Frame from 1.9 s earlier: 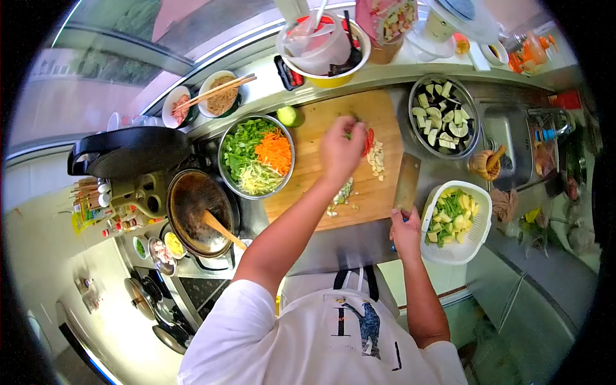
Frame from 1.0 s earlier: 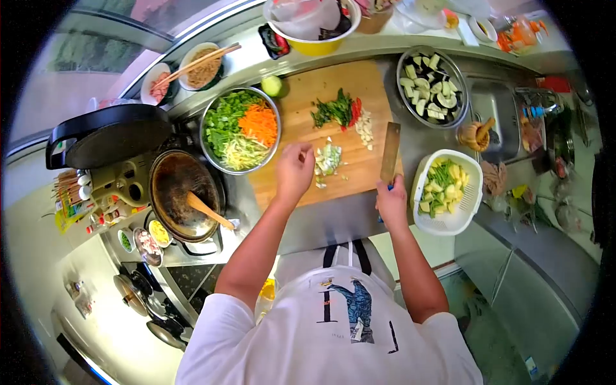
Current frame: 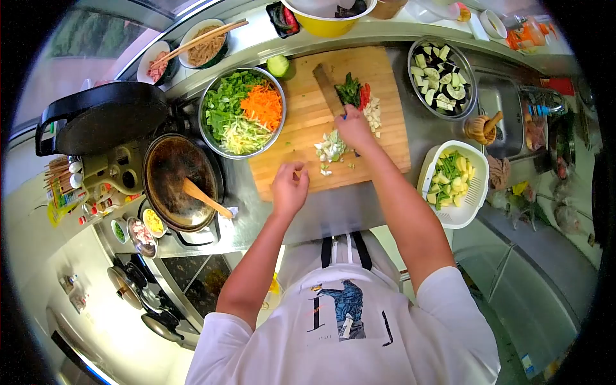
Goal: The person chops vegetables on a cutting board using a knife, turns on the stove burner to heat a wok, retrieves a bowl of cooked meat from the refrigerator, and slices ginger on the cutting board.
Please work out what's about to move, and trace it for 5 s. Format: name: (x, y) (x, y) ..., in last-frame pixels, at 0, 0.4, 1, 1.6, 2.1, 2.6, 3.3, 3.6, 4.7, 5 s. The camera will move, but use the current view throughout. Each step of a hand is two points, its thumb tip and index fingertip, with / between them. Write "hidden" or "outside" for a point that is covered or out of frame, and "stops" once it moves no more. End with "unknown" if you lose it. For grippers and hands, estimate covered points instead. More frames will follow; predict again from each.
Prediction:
cleaver with blue handle: (331, 96) (384, 114) (374, 111) (356, 119) (349, 115) (384, 133) stops
pile of chopped green peppers: (349, 91) (349, 92) (349, 92) (340, 82) (343, 87) stops
pile of garlic slices: (372, 115) (371, 113) (366, 112) (361, 105) stops
left hand: (306, 173)/(303, 167) (313, 161)/(306, 150) (302, 182)/(296, 170) (295, 186)/(289, 177) (294, 196)/(289, 190) (285, 208)/(284, 206) (276, 219)/(276, 218) (286, 216)/(285, 215) (483, 223)/(481, 221) (512, 204)/(510, 203)
right hand: (338, 116)/(343, 113) (374, 134)/(377, 134) (355, 127)/(361, 124) (370, 146)/(371, 141) (369, 139)/(369, 129) (382, 164)/(396, 149) (380, 182)/(381, 181) (376, 217)/(375, 218) (501, 253)/(497, 253) (522, 231)/(519, 231)

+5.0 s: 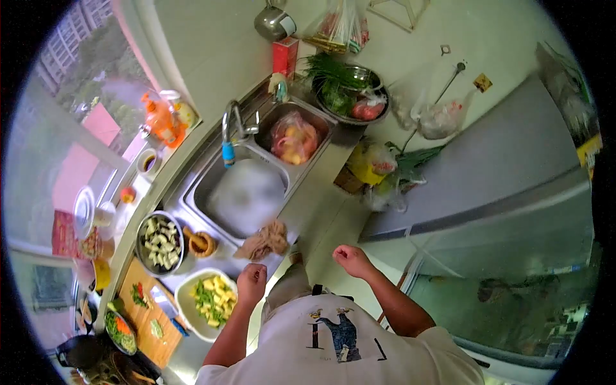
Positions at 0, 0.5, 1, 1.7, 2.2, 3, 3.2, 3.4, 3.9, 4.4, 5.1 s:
bunch of green chives: (332, 72) (332, 72) (329, 75) (350, 68) (342, 76) stops
left hand: (264, 269)/(263, 270) (296, 181)/(293, 181) (317, 161)/(314, 162) (314, 163)/(311, 165) (313, 167)/(309, 171) (300, 152)/(287, 147) (309, 157)/(305, 163) (316, 170)/(312, 173) (278, 238)/(278, 239) (240, 334)/(247, 327) (243, 315)/(254, 311)
right hand: (334, 255)/(337, 255) (383, 126)/(383, 129) (351, 94)/(346, 71) (356, 73)/(357, 75) (359, 86)/(356, 76) (372, 105)/(374, 109) (366, 114)/(369, 118) (357, 127)/(359, 129) (322, 148)/(324, 148) (285, 192)/(289, 191) (275, 211)/(278, 209)

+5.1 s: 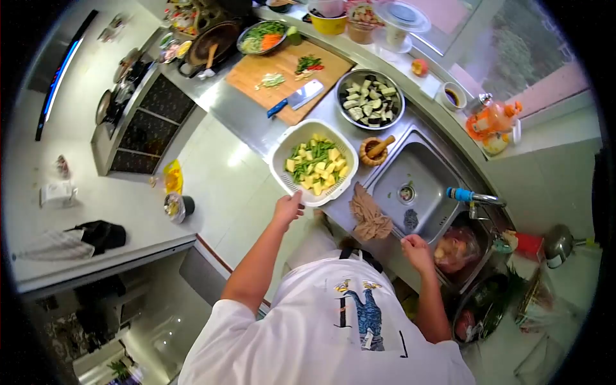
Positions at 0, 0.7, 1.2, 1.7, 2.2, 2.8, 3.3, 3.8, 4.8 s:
left hand: (300, 192)/(302, 202) (273, 123)/(274, 129) (287, 136)/(286, 139) (281, 141)/(283, 139) (282, 146)/(281, 139) (280, 159)/(280, 166) stops
right hand: (404, 240)/(405, 242) (375, 109)/(381, 107) (358, 121)/(367, 116) (352, 119)/(355, 119) (337, 185)/(346, 185) (311, 155)/(322, 140) (315, 186)/(311, 173) (287, 169)/(286, 157) (333, 160)/(334, 147)

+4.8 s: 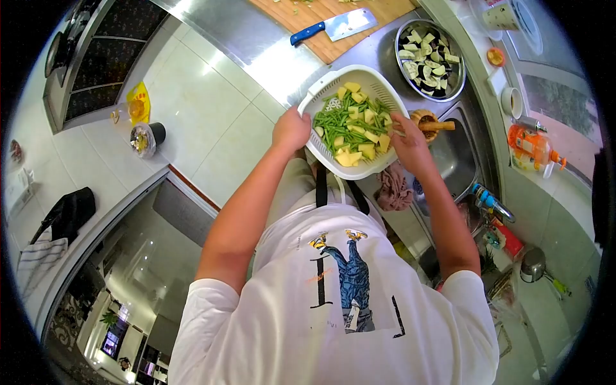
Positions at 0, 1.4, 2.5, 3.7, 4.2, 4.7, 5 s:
right hand: (388, 136)/(391, 116) (374, 161)/(364, 153) (361, 117)/(356, 116) (366, 126)/(379, 99) (342, 154)/(342, 135) (345, 144)/(348, 118) (363, 135)/(362, 129)

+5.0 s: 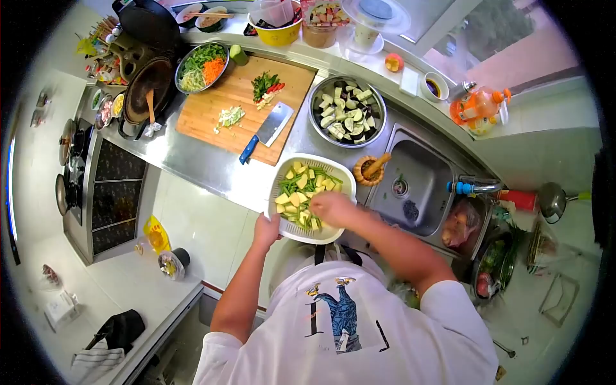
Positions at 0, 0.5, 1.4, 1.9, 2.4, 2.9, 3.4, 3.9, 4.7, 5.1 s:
white plastic colander of potatoes and green beans: (310, 198) (311, 198) (311, 198) (311, 198) (311, 198) (311, 197) (321, 182) (321, 190) stops
brown dishcloth: (375, 219) (375, 219) (375, 219) (375, 219) (375, 219) (375, 219) (375, 219) (372, 236) (411, 256) (374, 268)
left hand: (278, 212)/(276, 216) (299, 133)/(294, 134) (316, 117)/(317, 125) (316, 120)/(317, 124) (315, 118)/(317, 124) (275, 192)/(267, 189) (277, 188)/(278, 190) (278, 219)/(282, 222) (273, 238)/(272, 235) (493, 282)/(485, 285)
right hand: (315, 210)/(314, 205) (359, 115)/(371, 107) (362, 104)/(365, 92) (329, 118)/(326, 101) (351, 115)/(350, 106) (347, 210)/(350, 212) (367, 209)/(371, 206) (406, 258)/(405, 256) (435, 254)/(426, 254) (430, 272)/(426, 264)

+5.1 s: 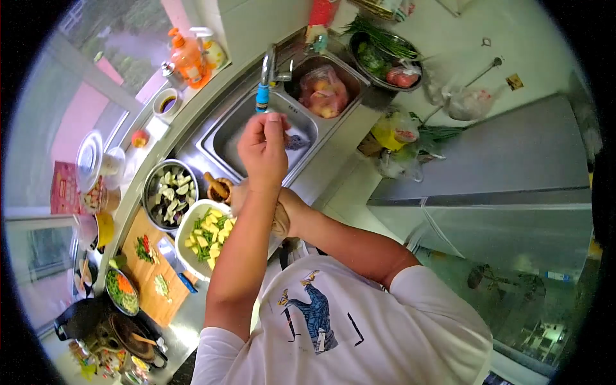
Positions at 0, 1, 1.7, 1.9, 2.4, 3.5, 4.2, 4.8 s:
bunch of green chives: (383, 40) (383, 40) (383, 40) (383, 40) (383, 40) (378, 41) (334, 90) (367, 49)
perforated steel colander: (397, 49) (397, 49) (397, 49) (397, 49) (389, 46) (393, 45) (357, 89) (385, 52)
brown dishcloth: (277, 218) (268, 199) (270, 203) (274, 202) (270, 203) (279, 176) (285, 178) (285, 178)
left hand: (271, 116)/(283, 120) (285, 198)/(271, 188) (293, 202)/(280, 208) (298, 201)/(286, 207) (293, 203)/(284, 208) (295, 172)/(283, 172) (351, 94)/(349, 105) (346, 104)/(343, 111)
right hand: (259, 182)/(246, 189) (336, 128)/(335, 132) (368, 61)/(362, 53) (366, 56)/(361, 50) (404, 47)/(402, 47) (412, 55)/(414, 57) (384, 91)/(382, 97) (408, 61)/(410, 64)

